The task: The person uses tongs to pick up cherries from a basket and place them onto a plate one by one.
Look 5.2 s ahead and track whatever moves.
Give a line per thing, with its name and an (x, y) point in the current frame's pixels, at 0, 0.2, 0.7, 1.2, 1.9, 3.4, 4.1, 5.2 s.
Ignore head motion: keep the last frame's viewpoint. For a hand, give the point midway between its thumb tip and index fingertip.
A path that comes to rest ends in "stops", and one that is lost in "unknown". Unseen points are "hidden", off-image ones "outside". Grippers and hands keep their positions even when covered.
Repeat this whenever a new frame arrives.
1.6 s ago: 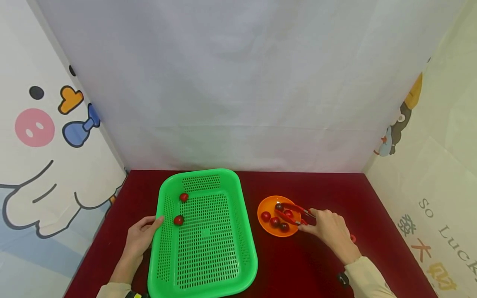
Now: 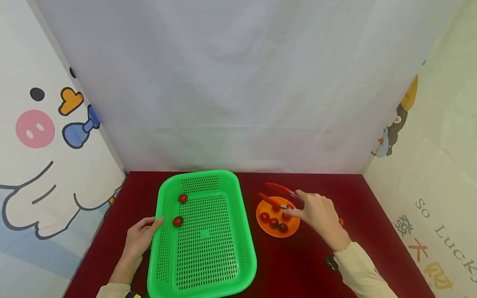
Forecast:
red kitchen tongs: (291, 202) (288, 199) (275, 196) (262, 194) (244, 198) (211, 210) (205, 217) (206, 215)
right hand: (284, 200) (280, 198) (270, 197) (257, 197) (240, 201) (209, 211) (204, 220) (207, 218)

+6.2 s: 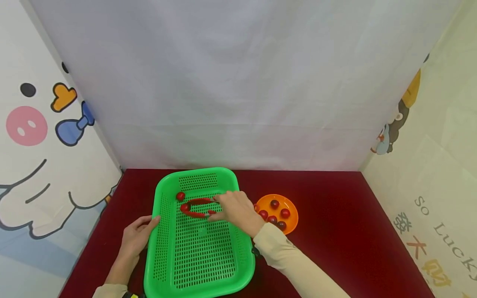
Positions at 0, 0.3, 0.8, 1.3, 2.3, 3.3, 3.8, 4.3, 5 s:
red kitchen tongs: (213, 208) (217, 207) (226, 207) (234, 210) (254, 210) (279, 214) (288, 215) (293, 215) (295, 214)
red cherry tomato: (185, 209) (188, 206) (194, 203) (200, 202) (221, 195) (248, 195) (259, 197) (265, 198) (269, 199)
right hand: (210, 209) (214, 207) (223, 210) (230, 211) (250, 211) (274, 213) (282, 212) (286, 212) (288, 213)

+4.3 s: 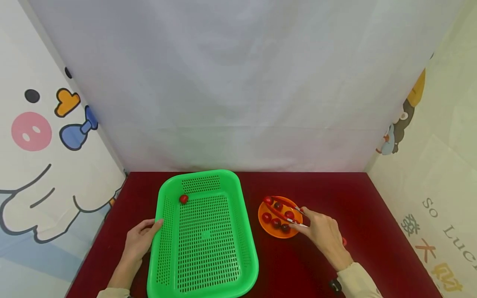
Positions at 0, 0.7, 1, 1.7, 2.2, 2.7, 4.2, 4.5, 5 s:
red kitchen tongs: (297, 217) (299, 216) (299, 217) (299, 216) (297, 213) (290, 205) (266, 195) (259, 195) (249, 195)
right hand: (290, 214) (292, 216) (291, 216) (290, 216) (288, 214) (284, 209) (260, 196) (254, 197) (244, 197)

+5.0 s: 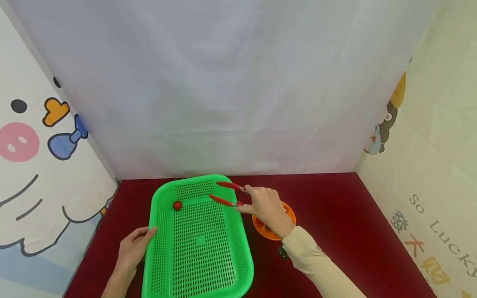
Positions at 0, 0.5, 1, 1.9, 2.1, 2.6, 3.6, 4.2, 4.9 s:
red kitchen tongs: (243, 198) (233, 200) (227, 201) (214, 201) (210, 202) (205, 204) (200, 208) stops
right hand: (238, 200) (229, 203) (224, 203) (213, 204) (211, 207) (206, 210) (200, 213) stops

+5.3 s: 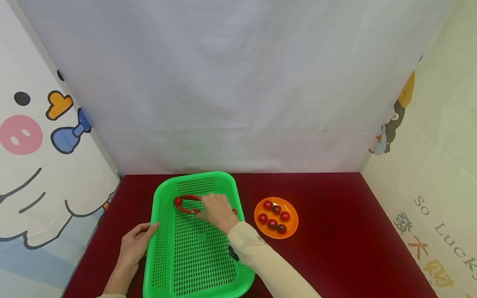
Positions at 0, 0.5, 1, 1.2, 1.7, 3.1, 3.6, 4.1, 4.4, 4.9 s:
red kitchen tongs: (202, 206) (204, 204) (210, 204) (213, 204) (223, 206) (251, 213) (262, 216) (277, 225) (283, 227) (294, 236)
red cherry tomato: (178, 201) (179, 198) (182, 197) (185, 196) (192, 193) (220, 187) (232, 187) (248, 193) (255, 197) (265, 204)
right hand: (201, 211) (204, 209) (207, 206) (210, 205) (218, 206) (245, 211) (256, 215) (270, 220) (275, 223) (283, 230)

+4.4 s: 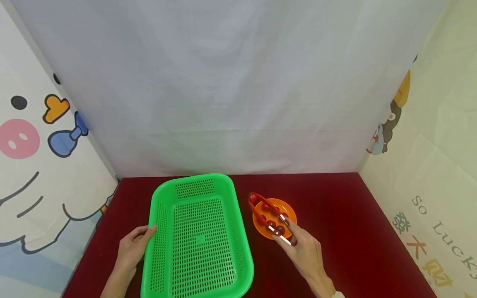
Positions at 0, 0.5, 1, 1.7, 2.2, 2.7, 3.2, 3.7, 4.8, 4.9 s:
red kitchen tongs: (282, 228) (292, 237) (301, 236) (315, 232) (319, 226) (317, 222) (315, 219) (317, 220) (338, 225) (341, 225)
red cherry tomato: (253, 198) (263, 205) (272, 207) (285, 205) (290, 204) (287, 206) (285, 207) stops
right hand: (273, 225) (281, 231) (290, 231) (303, 226) (308, 223) (307, 221) (305, 219) (307, 220) (327, 221) (328, 221)

